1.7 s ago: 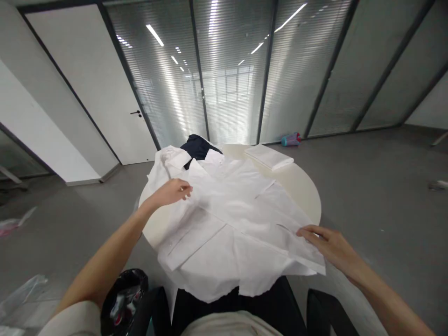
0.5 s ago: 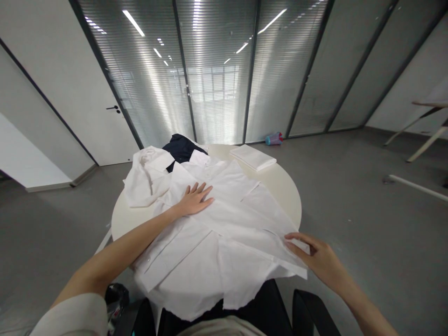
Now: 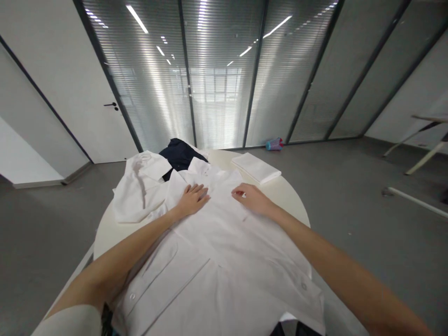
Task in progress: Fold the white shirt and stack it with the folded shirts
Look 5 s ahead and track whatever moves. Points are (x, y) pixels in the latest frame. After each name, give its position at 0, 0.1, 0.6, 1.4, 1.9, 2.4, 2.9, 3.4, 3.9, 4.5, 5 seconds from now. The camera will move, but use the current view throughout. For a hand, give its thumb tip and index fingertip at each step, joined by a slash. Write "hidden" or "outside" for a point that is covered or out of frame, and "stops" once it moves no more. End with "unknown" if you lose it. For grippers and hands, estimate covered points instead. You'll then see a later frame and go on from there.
white shirt: (218, 254) (219, 248) (209, 235) (210, 232) (211, 247) (208, 230) (212, 227) (211, 244) (212, 237) (209, 242) (202, 242)
left hand: (208, 197)/(209, 190) (209, 197)/(208, 189) (201, 183)/(202, 177) (195, 169)/(194, 167) (195, 169)/(195, 168) (192, 159)/(188, 158) (192, 175)/(194, 173) (174, 263)/(184, 238) (283, 279)/(294, 275) (290, 280)/(285, 282) (246, 300)/(244, 296)
right hand: (233, 194)/(230, 196) (223, 180)/(221, 182) (216, 168)/(217, 165) (220, 168)/(219, 165) (217, 175)/(217, 170) (214, 159)/(215, 157) (218, 165)/(217, 161) (250, 218)/(244, 208) (305, 268)/(326, 285) (308, 225)/(303, 236) (231, 164)/(236, 172)

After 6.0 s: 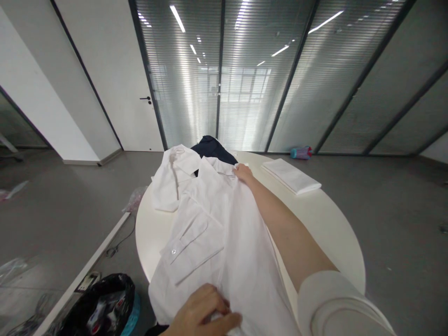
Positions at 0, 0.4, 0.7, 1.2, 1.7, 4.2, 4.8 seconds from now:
white shirt: (221, 247) (222, 248) (220, 245) (219, 240) (227, 261) (234, 255) (248, 257)
left hand: (234, 328)/(240, 318) outside/(243, 329) (288, 312)/(288, 284) outside/(318, 317) (210, 224)/(211, 232) (239, 168)/(236, 167) (254, 202)/(257, 194)
right hand: (234, 170)/(236, 170) (232, 170)/(236, 169) (233, 165)/(235, 166) (224, 176)/(232, 169) (214, 184)/(210, 183) unknown

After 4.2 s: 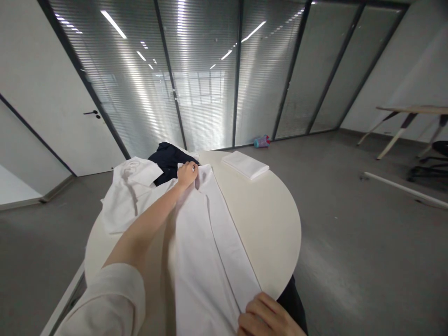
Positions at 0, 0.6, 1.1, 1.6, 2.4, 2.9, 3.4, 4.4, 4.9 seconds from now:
white shirt: (208, 252) (208, 249) (207, 245) (208, 251) (208, 256) (203, 227) (208, 251) (207, 250) (206, 227)
left hand: (197, 167)/(196, 167) (210, 196)/(214, 188) (226, 271)/(237, 245) outside outside (182, 275)/(191, 277) outside/(208, 306) (235, 257)/(249, 250) unknown

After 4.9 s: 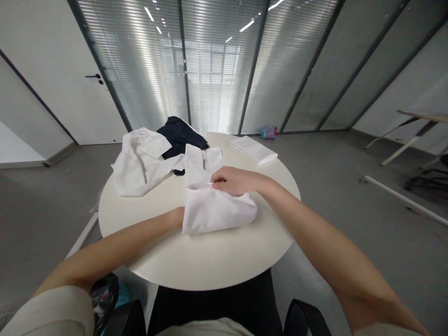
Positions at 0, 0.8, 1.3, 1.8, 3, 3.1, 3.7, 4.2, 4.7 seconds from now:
white shirt: (216, 199) (214, 200) (213, 198) (219, 195) (214, 202) (215, 203) (214, 210) stops
right hand: (214, 188)/(217, 195) (206, 188)/(210, 193) (230, 189)/(226, 185) (232, 190)/(229, 183) (225, 168)/(222, 170) (218, 153)/(216, 155) (200, 157)/(200, 153) (206, 164)/(205, 167) (223, 180)/(217, 176)

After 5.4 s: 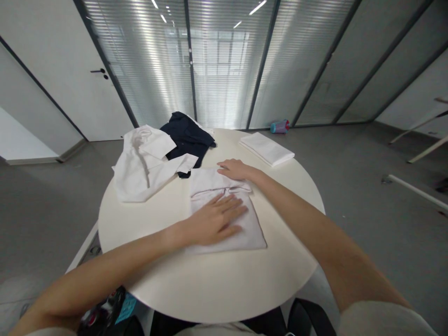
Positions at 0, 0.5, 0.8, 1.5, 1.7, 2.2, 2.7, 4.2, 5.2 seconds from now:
white shirt: (225, 210) (223, 210) (211, 213) (224, 210) (225, 207) (225, 222) (226, 223) (269, 137) (273, 144)
left hand: (238, 227)/(245, 206) (248, 261)/(253, 229) (240, 241)/(244, 224) (229, 209)/(235, 203) (214, 194)/(213, 182) (200, 203)/(202, 195) (194, 209)/(202, 210) (213, 205)/(223, 196) (210, 202)/(215, 197)
right hand: (218, 172)/(217, 167) (214, 170)/(211, 165) (217, 214)/(211, 216) (242, 200)/(243, 179) (240, 192)/(241, 178) (254, 208)/(249, 209) (261, 216)/(252, 219) (279, 135)/(291, 125) (212, 168)/(211, 161)

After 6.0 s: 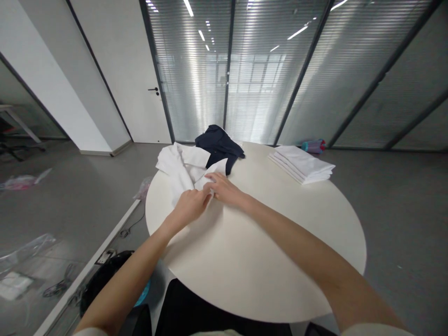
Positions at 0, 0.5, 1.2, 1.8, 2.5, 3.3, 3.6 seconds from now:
white shirt: (188, 171) (202, 210) (213, 217) (223, 184) (223, 237) (233, 255) (230, 244)
left hand: (207, 195)/(207, 190) (181, 195)/(186, 189) (178, 196)/(174, 186) (152, 192)/(138, 193) (162, 201)/(165, 192) (210, 244)/(212, 232) (266, 328)/(286, 316)
right hand: (215, 193)/(203, 189) (296, 222)/(282, 218) (267, 222)/(259, 199) (298, 197)/(286, 190) (292, 244)/(284, 222) (332, 252)/(324, 235) (320, 229)/(314, 208)

